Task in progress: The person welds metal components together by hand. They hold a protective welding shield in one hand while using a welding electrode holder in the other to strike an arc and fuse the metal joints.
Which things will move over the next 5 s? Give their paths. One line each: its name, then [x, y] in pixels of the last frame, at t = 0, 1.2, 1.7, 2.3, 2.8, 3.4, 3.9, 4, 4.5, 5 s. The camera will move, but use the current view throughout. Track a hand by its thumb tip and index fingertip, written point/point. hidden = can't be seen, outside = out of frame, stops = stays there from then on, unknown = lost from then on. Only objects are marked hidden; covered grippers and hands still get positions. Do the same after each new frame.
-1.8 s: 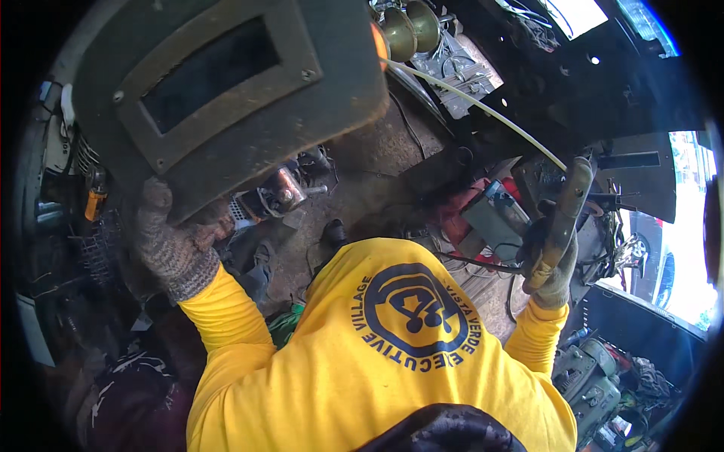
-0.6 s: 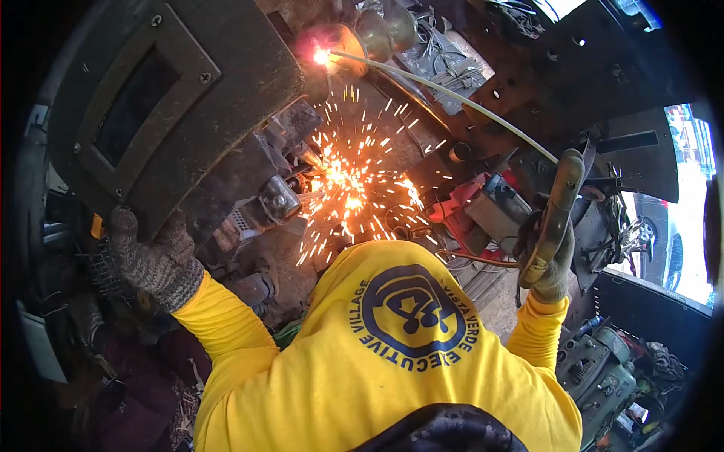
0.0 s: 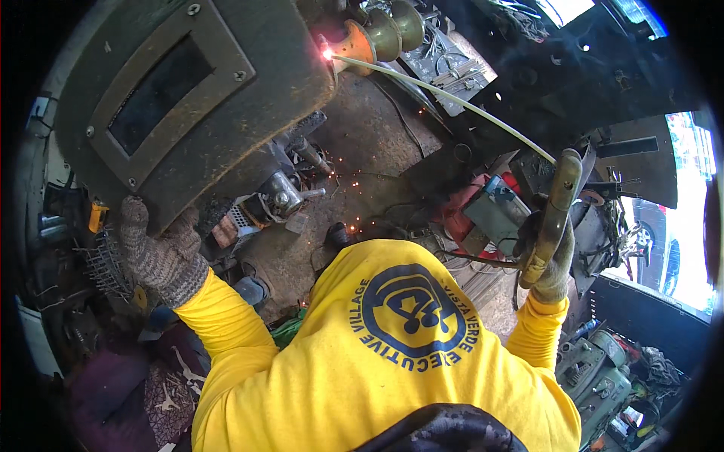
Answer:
dark handheld welding shield: [187, 99] [187, 100] [171, 101] [169, 95] [287, 141] [444, 204] [365, 305] [334, 307] [288, 262] [280, 262]
electrode holder with welding rod: [554, 215] [554, 214] [555, 211] [553, 207] [569, 207] [479, 189] [341, 296] [303, 306] [258, 307] [242, 304]
left hand: [128, 208]/[126, 176] [128, 201]/[127, 174] [123, 209]/[119, 179] [126, 207]/[127, 175] [265, 204]/[206, 146] [445, 285]/[444, 245] [368, 322]/[340, 296] [322, 321]/[295, 305] [295, 307]/[277, 282] [281, 303]/[263, 291]
right hand: [531, 232]/[536, 204] [532, 232]/[534, 206] [532, 231]/[535, 203] [527, 226]/[534, 199] [539, 225]/[548, 183] [444, 247]/[477, 185] [385, 313]/[364, 256] [348, 258]/[321, 193] [171, 120]/[179, 109] [192, 110]/[198, 101]

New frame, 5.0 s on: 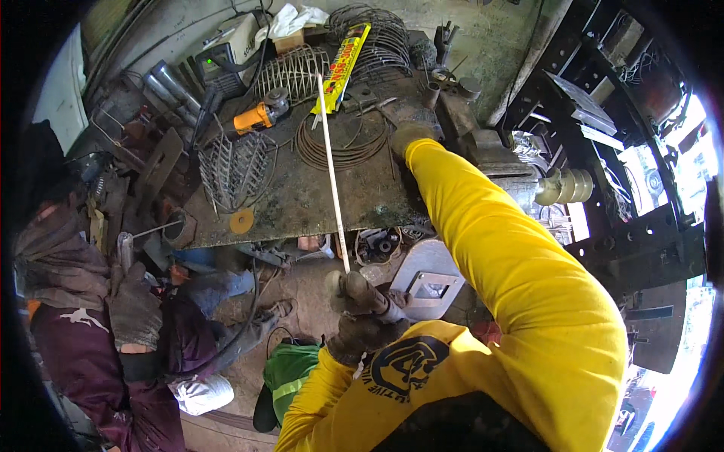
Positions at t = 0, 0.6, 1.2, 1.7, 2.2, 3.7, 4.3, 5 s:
dark handheld welding shield: [430, 282] [470, 283] [509, 271] [504, 268] [501, 266] [499, 264] [503, 268] [489, 276]
electrode holder with welding rod: [362, 296] [382, 291] [440, 274] [438, 271] [432, 265] [432, 261] [436, 266] [408, 278]
metal chipping hammer: [385, 113] [470, 146] [567, 204] [563, 200] [570, 195] [576, 199] [547, 159] [489, 99]
left hand: [401, 316]/[396, 297] [442, 322]/[444, 298] [487, 312]/[486, 283] [487, 307]/[482, 282] [482, 309]/[480, 279] [478, 307]/[477, 277] [483, 312]/[478, 285] [466, 317]/[464, 301]
right hand: [404, 125]/[408, 123] [607, 121]/[605, 107] [568, 237]/[573, 223] [565, 233]/[573, 217] [569, 231]/[577, 214] [577, 237]/[585, 220] [582, 147]/[576, 132] [515, 116]/[516, 104]

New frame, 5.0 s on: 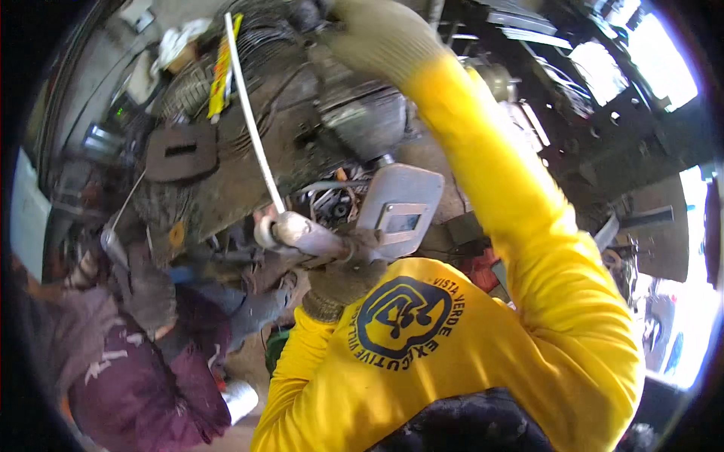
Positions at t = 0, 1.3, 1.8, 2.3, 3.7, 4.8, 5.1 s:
dark handheld welding shield: [399, 212] [366, 134] [298, 84] [350, 92] [355, 70] [418, 93] [425, 98]
electrode holder with welding rod: [305, 235] [591, 243] [569, 247] [553, 251] [568, 248] [558, 249] [566, 243]
left hand: [383, 263]/[376, 245] [309, 183]/[280, 152] [237, 152]/[229, 133] [280, 133]/[262, 112] [280, 108]/[279, 87] [351, 100]/[317, 72] [346, 112]/[313, 79]
right hand: [341, 36]/[348, 24] [566, 255]/[573, 231] [549, 255]/[556, 236] [535, 257]/[545, 240] [557, 254]/[553, 237] [539, 256]/[548, 239] [551, 255]/[555, 231]

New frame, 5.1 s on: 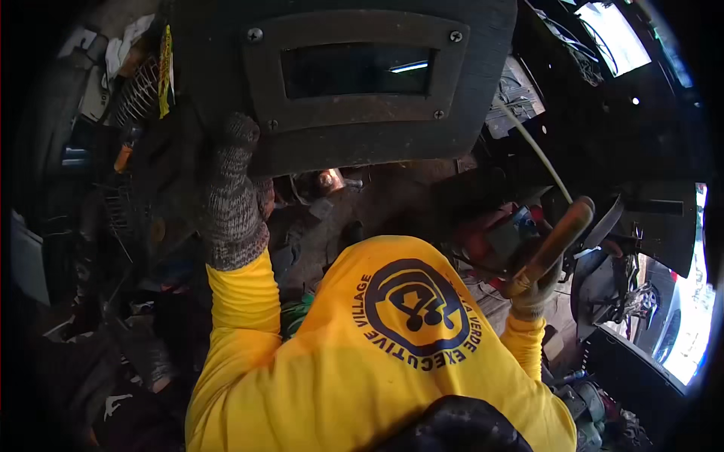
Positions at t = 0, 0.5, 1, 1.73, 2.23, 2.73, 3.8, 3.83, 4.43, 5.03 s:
dark handheld welding shield: [351, 77] [192, 61] [250, 63] [350, 76] [198, 62] [258, 61] [291, 75] [290, 74] [288, 87] [288, 66]
electrode holder with welding rod: [554, 243] [546, 244] [545, 247] [558, 247] [547, 248] [544, 245] [547, 274] [548, 273] [545, 285] [544, 288]
left hand: [243, 126]/[203, 95] [127, 145]/[130, 124] [157, 134]/[157, 117] [217, 107]/[205, 76] [131, 142]/[137, 120] [165, 127]/[158, 112] [184, 123]/[166, 98] [185, 123]/[166, 98] [173, 119]/[156, 95] [180, 119]/[164, 91]
right hand: [533, 259]/[542, 224] [527, 246]/[533, 230] [516, 254]/[532, 235] [526, 255]/[545, 221] [522, 252]/[541, 227] [517, 251]/[530, 234] [512, 277]/[534, 254] [510, 276]/[533, 255] [508, 287]/[530, 263] [511, 295]/[533, 266]

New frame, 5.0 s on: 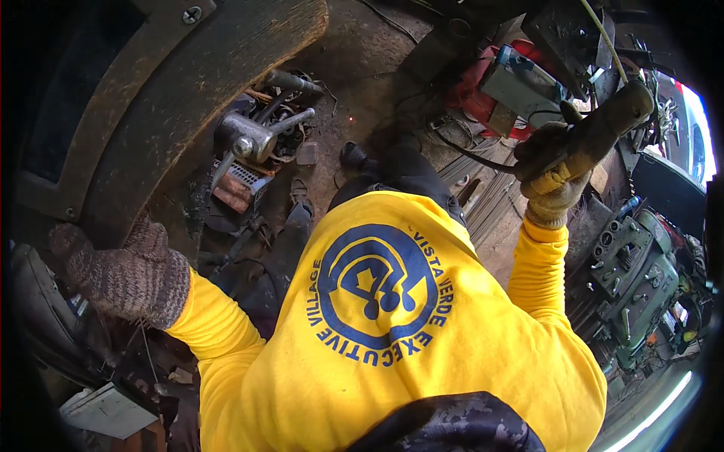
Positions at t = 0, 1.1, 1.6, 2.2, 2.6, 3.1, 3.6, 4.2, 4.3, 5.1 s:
dark handheld welding shield: [130, 85] [59, 187] [136, 109] [81, 166] [108, 110] [120, 72] [47, 198] [78, 139] [97, 111] [59, 179]
electrode holder with welding rod: [592, 134] [559, 104] [542, 87] [541, 86] [550, 87] [589, 93] [563, 86] [553, 86] stops
left hand: [81, 239]/[59, 230] [104, 320]/[86, 281] [133, 292]/[100, 262] [107, 309]/[92, 283] [95, 309]/[64, 263] [72, 302]/[57, 254] [74, 332]/[60, 300] [79, 297]/[70, 258] [81, 285]/[71, 248] [82, 310]/[73, 275]
right hand: [559, 157]/[564, 108] [539, 129]/[540, 93] [525, 115]/[528, 78] [521, 110]/[527, 77] [525, 112]/[536, 75] [558, 113]/[565, 72] [571, 96]/[543, 69] [529, 107]/[534, 69] [531, 106]/[532, 69] [542, 94]/[527, 66]

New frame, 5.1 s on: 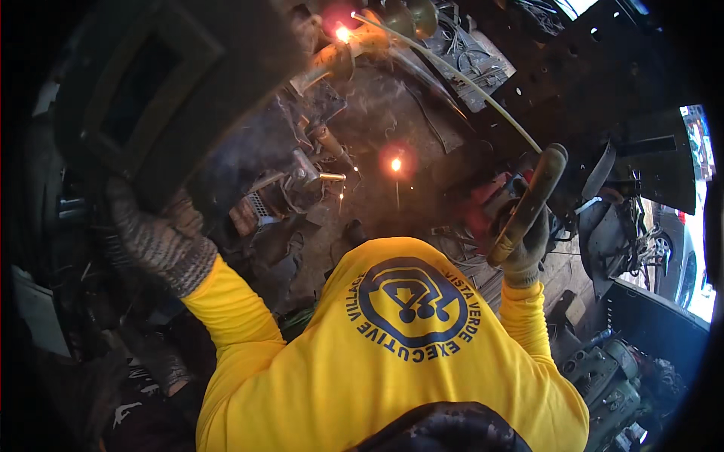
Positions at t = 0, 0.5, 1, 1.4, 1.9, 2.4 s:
dark handheld welding shield: [170, 88] [172, 96] [254, 86] [287, 81] [167, 100] [382, 138]
electrode holder with welding rod: [531, 201] [523, 204] [525, 206] [556, 208] [547, 215] [558, 247]
left hand: [117, 186]/[121, 161] [120, 186]/[118, 167] [160, 162]/[153, 135] [165, 148]/[163, 122] [117, 198]/[112, 185] [324, 170]/[270, 110]
right hand: [519, 209]/[516, 187] [497, 218]/[512, 193] [512, 222]/[512, 194] [528, 220]/[538, 191] [528, 227]/[532, 200] [531, 252]/[538, 230]

